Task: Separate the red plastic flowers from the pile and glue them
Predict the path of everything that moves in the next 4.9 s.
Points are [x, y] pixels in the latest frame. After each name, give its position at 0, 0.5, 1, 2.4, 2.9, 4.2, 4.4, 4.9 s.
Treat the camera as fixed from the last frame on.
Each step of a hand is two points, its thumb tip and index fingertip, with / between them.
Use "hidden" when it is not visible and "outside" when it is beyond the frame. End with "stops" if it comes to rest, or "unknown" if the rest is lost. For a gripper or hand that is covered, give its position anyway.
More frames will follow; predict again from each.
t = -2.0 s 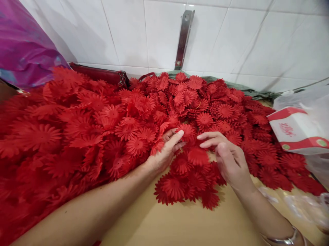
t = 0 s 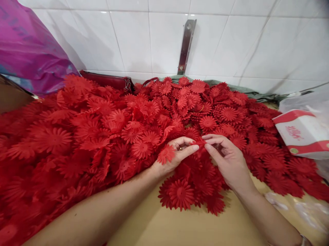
thin stack of red plastic flowers: [195, 143] [191, 137] [192, 142] hidden hidden hidden hidden hidden
heap of loose red plastic flowers: [89, 147] [89, 147] [89, 147] [89, 147] [89, 147] [110, 145] [107, 155] [76, 162]
small stack of red plastic flowers: hidden hidden hidden hidden hidden [228, 178] [232, 177] [265, 202]
left hand: [202, 148]/[197, 147] [195, 140]/[189, 136] [201, 145]/[196, 142] [184, 135]/[194, 145] outside [143, 105]/[134, 97] [155, 111]/[149, 101] outside
right hand: [207, 145]/[206, 145] [211, 141]/[218, 131] [206, 144]/[211, 133] [206, 154]/[206, 160] [239, 133]/[227, 138] [227, 182]/[222, 178] [231, 178]/[226, 182] [204, 136]/[195, 122]

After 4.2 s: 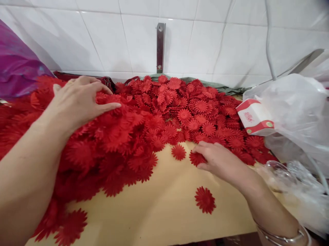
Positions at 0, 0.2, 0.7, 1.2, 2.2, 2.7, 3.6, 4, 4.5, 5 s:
thick stack of red plastic flowers: hidden hidden hidden hidden [174, 141] [183, 134] [174, 137] [174, 138] [173, 141] [176, 139]
small white tissue wad: [233, 169] [233, 169] [233, 169] [233, 169] [233, 169] [233, 169] [232, 171] [194, 145] [169, 138] [177, 130]
heap of loose red plastic flowers: [93, 140] [88, 146] [59, 151] [69, 134] [50, 133] [73, 137] stops
small stack of red plastic flowers: [197, 157] [202, 156] [206, 161] [211, 158] hidden hidden hidden hidden hidden hidden
left hand: [121, 102]/[113, 96] [129, 106]/[125, 98] [211, 221]/[222, 215] [157, 140]/[160, 138] [146, 134]/[143, 133] [179, 147]/[178, 132] [165, 129]/[182, 132] [168, 131]/[183, 133] [171, 134]/[182, 137] [170, 133]/[183, 132]
right hand: [199, 161]/[195, 158] [203, 157]/[199, 161] [169, 123]/[162, 113] [210, 160]/[211, 156] [178, 140]/[174, 138] [190, 133]/[192, 130] [231, 169]/[229, 163] [200, 152]/[198, 144] [175, 138]/[173, 138] [182, 134]/[179, 133]

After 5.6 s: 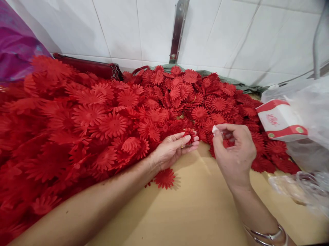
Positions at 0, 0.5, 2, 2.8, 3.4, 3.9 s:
small white tissue wad: [215, 130] [194, 135] [191, 139] [195, 135] [193, 137] [197, 136]
left hand: [193, 138]/[195, 137] [179, 128]/[195, 128] [200, 147]/[193, 129] [197, 149]/[192, 128] [194, 147]/[187, 126] [192, 146]/[185, 126]
right hand: [218, 131]/[217, 128] [197, 140]/[195, 135] [194, 141]/[191, 138] [199, 138]/[195, 132] [196, 140]/[193, 134] [198, 138]/[197, 132]

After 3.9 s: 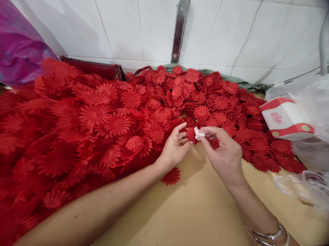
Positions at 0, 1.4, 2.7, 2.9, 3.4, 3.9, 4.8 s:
thick stack of red plastic flowers: [192, 135] [191, 133] [196, 133] [196, 132] [201, 136] [202, 138] [202, 140]
small white tissue wad: [198, 134] [198, 135] [243, 163] stops
left hand: [193, 144]/[187, 124] [194, 142]/[185, 122] [194, 141]/[187, 122] [196, 139]/[188, 122] [197, 140]/[188, 123] [196, 139]/[188, 123] [195, 130]/[197, 136]
right hand: [200, 137]/[199, 130] [201, 137]/[197, 130] [234, 152]/[236, 148] [205, 141]/[207, 123] [192, 139]/[195, 128] [195, 137]/[196, 135] [193, 143]/[197, 130]

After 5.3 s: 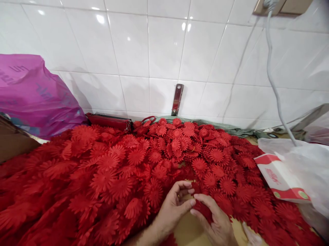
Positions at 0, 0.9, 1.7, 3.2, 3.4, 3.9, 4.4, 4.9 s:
thick stack of red plastic flowers: [202, 208] [199, 211] [200, 214] [201, 207] [202, 204] [204, 199] [206, 206] [203, 198]
left hand: [196, 202]/[191, 187] [196, 205]/[202, 191] [198, 210]/[201, 204] [195, 201]/[198, 196] [196, 204]/[199, 199] [195, 202]/[198, 196] [195, 201]/[199, 196] [196, 202]/[197, 192]
right hand: [194, 209]/[194, 196] [190, 211]/[188, 199] [185, 215]/[187, 192] [203, 199]/[201, 216] [203, 196]/[197, 199] [208, 191]/[204, 185] [208, 195]/[210, 213] [206, 200]/[202, 185]

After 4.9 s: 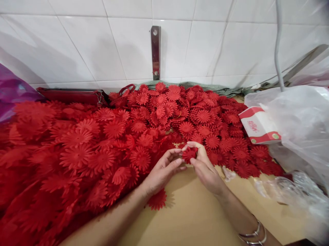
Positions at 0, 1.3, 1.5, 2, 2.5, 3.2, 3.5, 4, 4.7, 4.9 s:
thick stack of red plastic flowers: [189, 155] [184, 158] [184, 158] [183, 154] [180, 156] [178, 153] [181, 153] [182, 154] [183, 155] [185, 154]
left hand: [181, 159]/[182, 152] [184, 162]/[183, 153] [184, 162]/[183, 155] [182, 160]/[180, 152] [181, 161]/[180, 151] [179, 157]/[170, 146] [182, 159]/[175, 147] [183, 163]/[176, 149] [183, 160]/[177, 148] [185, 160]/[180, 154]
right hand: [191, 156]/[187, 145] [185, 160]/[182, 155] [185, 160]/[182, 157] [187, 161]/[185, 145] [184, 159]/[182, 154] [184, 158]/[183, 153] [184, 157]/[183, 152] [185, 156]/[185, 156] [188, 155]/[187, 160] [191, 155]/[189, 159]

